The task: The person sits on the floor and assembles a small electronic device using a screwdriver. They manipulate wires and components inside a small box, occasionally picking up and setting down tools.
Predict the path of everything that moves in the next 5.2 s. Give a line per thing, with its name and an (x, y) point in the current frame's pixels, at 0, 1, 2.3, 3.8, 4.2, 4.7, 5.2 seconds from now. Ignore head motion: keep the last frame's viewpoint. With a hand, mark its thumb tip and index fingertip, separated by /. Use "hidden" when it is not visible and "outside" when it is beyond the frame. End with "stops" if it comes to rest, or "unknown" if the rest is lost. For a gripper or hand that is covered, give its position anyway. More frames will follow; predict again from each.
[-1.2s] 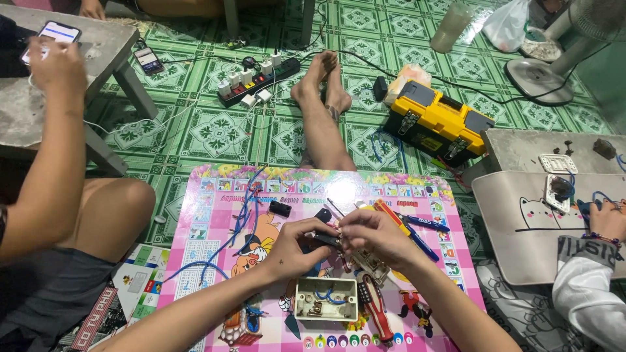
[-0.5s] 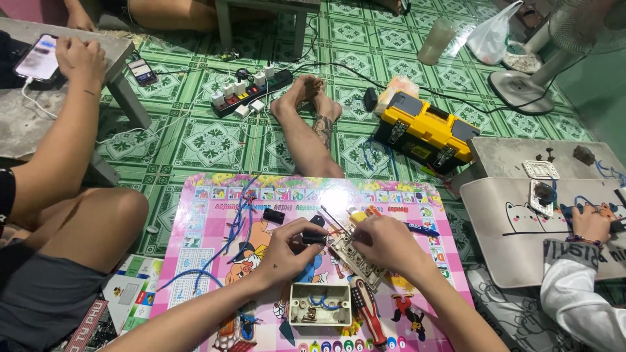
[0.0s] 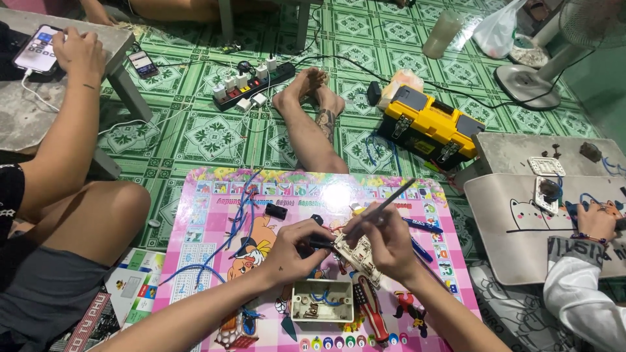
thin dark metal file tool: (379, 207) (347, 222) (353, 221) (356, 219) (346, 228) (357, 223) (361, 217)
right hand: (363, 223)/(359, 218) (337, 237)/(334, 227) (340, 237)/(339, 231) (344, 233)/(337, 227) (339, 237)/(332, 240) (346, 238)/(342, 231) (347, 232)/(340, 228)

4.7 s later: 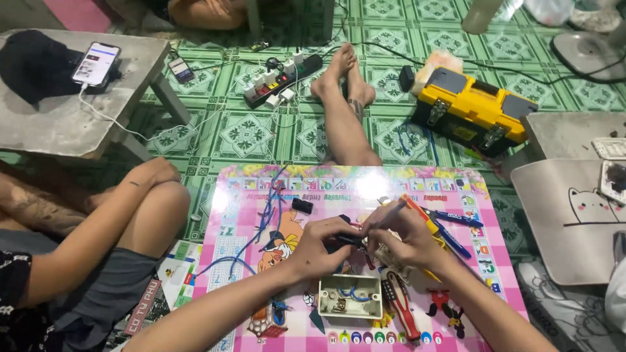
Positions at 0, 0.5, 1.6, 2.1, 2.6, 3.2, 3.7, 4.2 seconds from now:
right hand: (371, 233)/(367, 226) (373, 227)/(364, 223) (365, 229)/(357, 210) (365, 229)/(358, 211) (371, 225)/(368, 207) (369, 225)/(363, 207) stops

